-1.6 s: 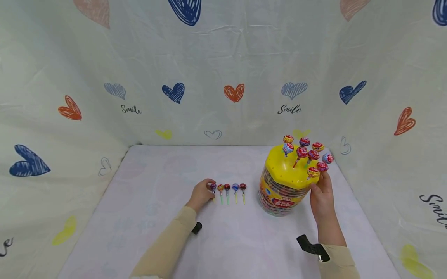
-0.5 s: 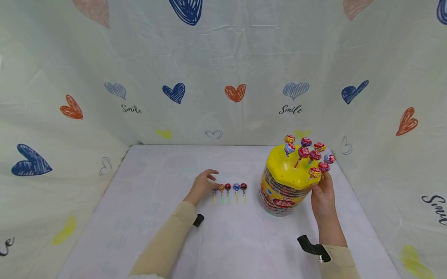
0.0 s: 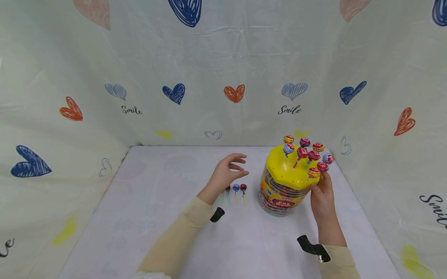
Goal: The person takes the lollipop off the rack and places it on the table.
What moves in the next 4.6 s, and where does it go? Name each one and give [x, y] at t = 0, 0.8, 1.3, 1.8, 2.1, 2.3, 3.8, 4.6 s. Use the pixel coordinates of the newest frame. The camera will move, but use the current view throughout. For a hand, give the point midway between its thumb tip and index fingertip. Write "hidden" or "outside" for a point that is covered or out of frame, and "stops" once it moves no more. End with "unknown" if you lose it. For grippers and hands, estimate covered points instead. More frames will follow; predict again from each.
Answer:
blue lollipop: [288, 150] [288, 150] [289, 151] [285, 146] [267, 153] [257, 155] [206, 185] [207, 191]
left hand: [246, 165] [287, 157] [292, 159] [287, 155] [268, 158] [258, 160] [205, 189] [207, 195]

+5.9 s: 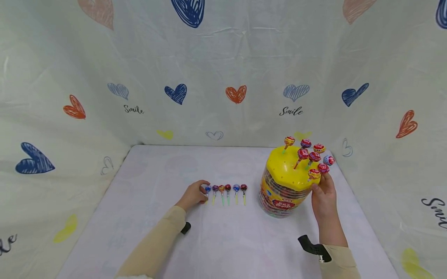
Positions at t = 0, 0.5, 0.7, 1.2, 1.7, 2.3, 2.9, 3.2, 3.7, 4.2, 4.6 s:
orange lollipop with green stick: [289, 142] [289, 142] [289, 142] [289, 142] [289, 142] [289, 142] [290, 142] [289, 142] [282, 135] [263, 149] [247, 162]
left hand: [206, 194] [205, 192] [204, 188] [227, 170] [253, 157] [281, 146] [291, 148] [291, 148] [284, 140] [264, 153] [247, 166]

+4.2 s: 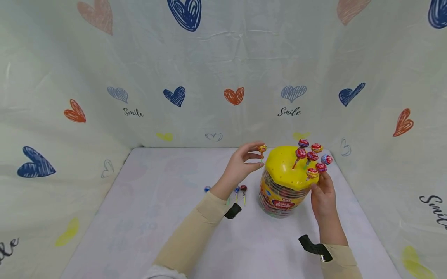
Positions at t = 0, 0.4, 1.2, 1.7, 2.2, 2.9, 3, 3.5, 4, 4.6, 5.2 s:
orange lollipop with green stick: [262, 150] [246, 163] [213, 180] [202, 185] [201, 189] [203, 189] stops
left hand: [263, 154] [246, 167] [213, 183] [201, 188] [199, 192] [201, 194] [202, 194] [201, 194] [203, 185] [234, 170] [274, 162]

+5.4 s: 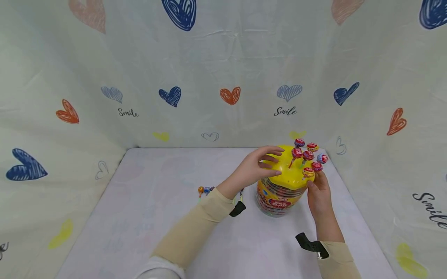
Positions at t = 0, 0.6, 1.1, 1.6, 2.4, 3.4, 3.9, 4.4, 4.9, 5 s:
red lollipop with red stick: [296, 154] [296, 154] [297, 154] [279, 155] [248, 186] [242, 207] [243, 209] [242, 209] [243, 214] [243, 214]
left hand: [281, 162] [297, 165] [300, 164] [281, 162] [249, 190] [241, 211] [241, 213] [242, 213] [241, 203] [244, 198]

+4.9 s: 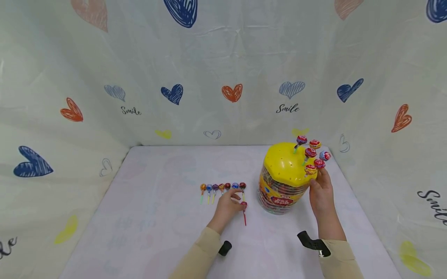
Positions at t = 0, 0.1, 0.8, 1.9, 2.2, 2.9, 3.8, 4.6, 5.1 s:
orange lollipop with yellow stick: [310, 170] [310, 170] [311, 171] [281, 167] [266, 174] [233, 200] [238, 208] [235, 213] [235, 213]
left hand: [243, 201] [246, 196] [311, 182] [284, 174] [268, 180] [235, 204] [237, 214] [238, 193] [272, 163]

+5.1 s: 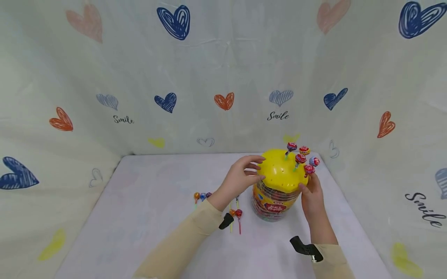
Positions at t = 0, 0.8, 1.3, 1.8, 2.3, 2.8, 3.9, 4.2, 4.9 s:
purple lollipop with green stick: [291, 147] [292, 148] [292, 148] [286, 142] [268, 156] [244, 173] [221, 205] [220, 210] [222, 214]
left hand: [264, 169] [293, 155] [294, 155] [288, 148] [270, 161] [246, 178] [220, 209] [220, 214] [222, 219]

